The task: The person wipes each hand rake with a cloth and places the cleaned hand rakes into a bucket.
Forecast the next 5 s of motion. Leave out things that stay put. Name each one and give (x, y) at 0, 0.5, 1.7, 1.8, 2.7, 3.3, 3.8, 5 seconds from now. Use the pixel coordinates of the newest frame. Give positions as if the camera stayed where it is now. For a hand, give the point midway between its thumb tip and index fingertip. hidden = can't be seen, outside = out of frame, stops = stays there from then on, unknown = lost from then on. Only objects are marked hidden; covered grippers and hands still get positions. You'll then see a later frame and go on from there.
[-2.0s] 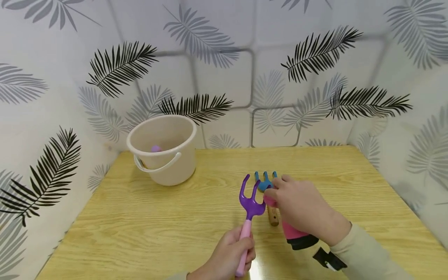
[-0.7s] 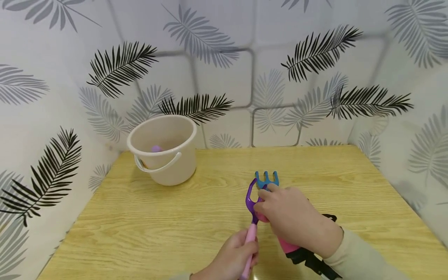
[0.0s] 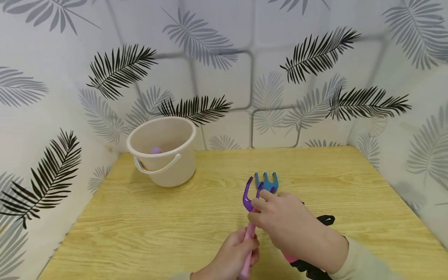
purple hand rake with pink handle: (251, 224) (251, 221) (252, 220) (252, 219) (249, 214) (252, 221) stops
pink cloth with black trim: (290, 255) (286, 243) (275, 232) (278, 234) (287, 236) (283, 233) (288, 228) (280, 241)
right hand: (258, 212) (260, 204) (254, 197) (256, 198) (263, 200) (261, 200) (266, 194) (259, 201)

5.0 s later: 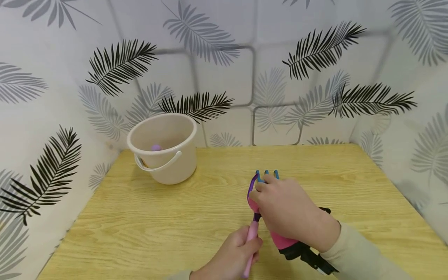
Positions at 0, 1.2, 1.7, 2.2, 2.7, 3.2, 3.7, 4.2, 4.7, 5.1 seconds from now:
purple hand rake with pink handle: (255, 220) (252, 215) (251, 214) (253, 218) (256, 220) (255, 220) (258, 220) (244, 203) (241, 202) (242, 206)
pink cloth with black trim: (281, 240) (295, 233) (290, 245) (288, 241) (290, 249) (290, 231) (290, 237) (287, 228) (281, 213) (268, 234)
left hand: (259, 234) (257, 229) (256, 229) (259, 232) (261, 233) (259, 234) (262, 235) (248, 213) (247, 206) (249, 208)
right hand: (260, 199) (274, 196) (267, 204) (264, 201) (266, 209) (268, 195) (267, 199) (261, 190) (257, 178) (245, 195)

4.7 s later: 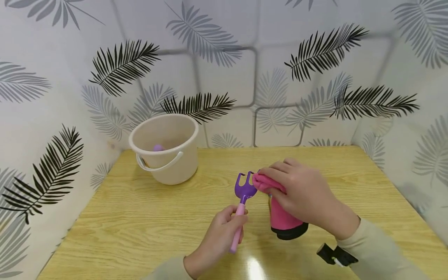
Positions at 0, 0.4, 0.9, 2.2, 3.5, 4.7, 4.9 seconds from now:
purple hand rake with pink handle: (242, 203) (243, 207) (244, 203) (251, 214) (250, 213) (251, 214) (254, 215)
pink cloth with black trim: (283, 215) (269, 235) (274, 216) (278, 221) (266, 222) (283, 235) (283, 227)
left hand: (248, 207) (250, 209) (251, 209) (255, 220) (254, 221) (258, 220) (259, 222)
right hand: (258, 179) (246, 196) (258, 179) (259, 186) (249, 187) (259, 198) (261, 193)

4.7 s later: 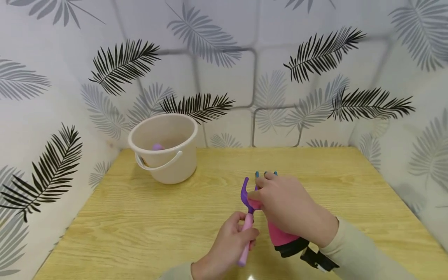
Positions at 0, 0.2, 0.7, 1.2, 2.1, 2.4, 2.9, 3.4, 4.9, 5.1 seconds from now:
pink cloth with black trim: (281, 234) (281, 227) (282, 233) (279, 232) (270, 235) (272, 227) (277, 206) (272, 228) (269, 231) (274, 240)
right hand: (257, 198) (259, 193) (260, 196) (257, 196) (255, 195) (259, 188) (264, 172) (255, 188) (252, 198) (252, 205)

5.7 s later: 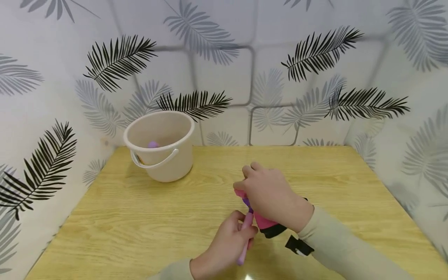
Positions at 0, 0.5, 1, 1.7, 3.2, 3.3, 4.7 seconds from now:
purple hand rake with pink handle: (251, 212) (252, 215) (247, 211) (251, 212) (237, 201) (235, 199) (158, 142)
pink cloth with black trim: (264, 221) (273, 220) (268, 233) (269, 216) (265, 198) (265, 196) (297, 234)
left hand: (253, 219) (257, 221) (253, 219) (255, 218) (244, 206) (242, 202) (165, 139)
right hand: (245, 189) (256, 188) (251, 196) (252, 184) (255, 169) (255, 167) (274, 198)

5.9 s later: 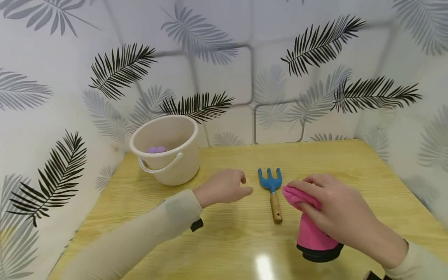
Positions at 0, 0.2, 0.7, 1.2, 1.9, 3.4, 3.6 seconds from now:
pink cloth with black trim: (313, 229) (318, 234) (322, 237) (317, 233) (282, 215) (274, 230) (279, 224)
blue hand rake with wooden handle: (273, 193) (273, 193) (281, 191) (256, 182) (237, 202) stops
left hand: (246, 184) (263, 203) (272, 203) (254, 192) (248, 205) (254, 214) (254, 215)
right hand: (288, 192) (292, 194) (296, 197) (290, 194) (257, 187) (256, 193) (259, 191)

